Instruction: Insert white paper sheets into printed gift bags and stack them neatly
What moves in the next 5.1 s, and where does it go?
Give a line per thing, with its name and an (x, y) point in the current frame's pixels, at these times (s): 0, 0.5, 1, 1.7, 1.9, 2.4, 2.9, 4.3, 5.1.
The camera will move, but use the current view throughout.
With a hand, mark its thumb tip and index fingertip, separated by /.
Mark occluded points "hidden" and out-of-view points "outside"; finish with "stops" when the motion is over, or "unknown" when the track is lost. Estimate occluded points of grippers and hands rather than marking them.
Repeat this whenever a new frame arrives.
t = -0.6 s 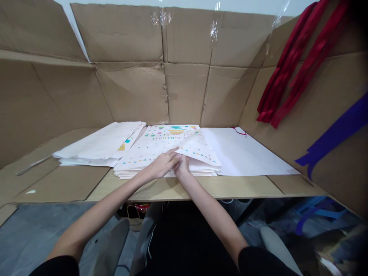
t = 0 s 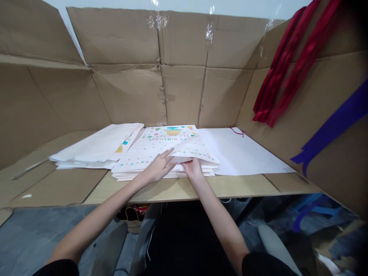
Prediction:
left hand: (176, 163)/(178, 157) (139, 161)/(142, 164) (128, 163)/(126, 153) (124, 164)/(128, 154) (124, 166)/(128, 156) (122, 163)/(126, 155) (117, 164)/(122, 159) (118, 166)/(121, 157) (113, 158)/(111, 152)
right hand: (189, 154)/(187, 148) (213, 161)/(214, 171) (218, 162)/(216, 155) (212, 161)/(210, 155) (212, 162)/(209, 155) (209, 161)/(206, 155) (206, 164)/(201, 155) (208, 164)/(203, 155) (187, 171)/(189, 155)

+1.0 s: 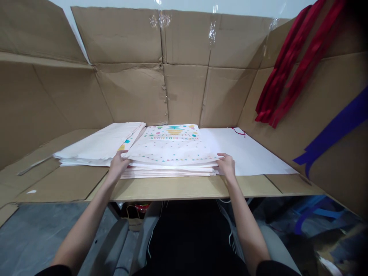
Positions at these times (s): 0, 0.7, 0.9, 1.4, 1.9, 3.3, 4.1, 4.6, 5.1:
left hand: (130, 161)/(128, 151) (126, 163)/(130, 153) (125, 164)/(130, 155) (124, 162)/(128, 153) (120, 162)/(124, 157) (120, 164)/(123, 155) (115, 156)/(114, 151) (106, 151)/(108, 153) (103, 148)/(104, 153)
right hand: (219, 161)/(217, 154) (213, 161)/(212, 155) (214, 161)/(210, 155) (211, 161)/(207, 155) (207, 164)/(203, 155) (209, 163)/(204, 154) (189, 170)/(191, 154) unknown

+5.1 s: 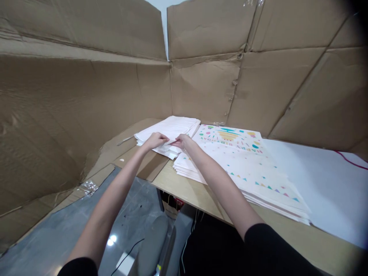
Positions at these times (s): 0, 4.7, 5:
printed birthday gift bag: (170, 131) (195, 138) (211, 146)
left hand: (168, 140)/(167, 145) (213, 130)/(206, 117) (236, 157)/(251, 158)

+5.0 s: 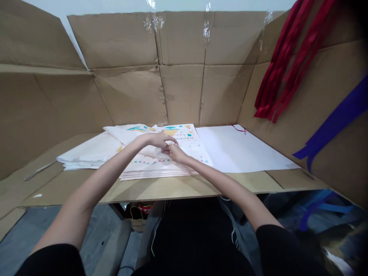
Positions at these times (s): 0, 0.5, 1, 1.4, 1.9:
left hand: (164, 146)/(177, 143) (144, 151)/(155, 151) (141, 180)/(133, 182) (163, 154)/(163, 155) (155, 140)/(156, 143)
right hand: (164, 151)/(161, 153) (164, 156)/(155, 154) (178, 151)/(177, 152) (176, 153)/(174, 150) (174, 158)/(168, 156)

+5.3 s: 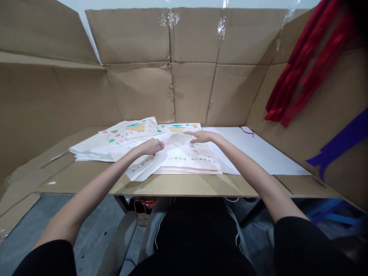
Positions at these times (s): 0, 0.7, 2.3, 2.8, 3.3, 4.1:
white paper sheet: (250, 151) (250, 151) hidden hidden (234, 161) (233, 157)
right hand: (191, 144)/(184, 134) (229, 178)/(224, 162) unknown

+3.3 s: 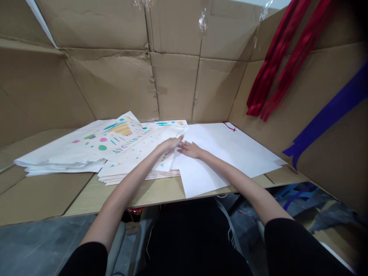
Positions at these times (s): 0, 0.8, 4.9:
white paper sheet: (221, 157) (220, 153) (186, 158)
right hand: (177, 150)/(175, 145) (178, 144)/(178, 139) (208, 146)/(210, 152)

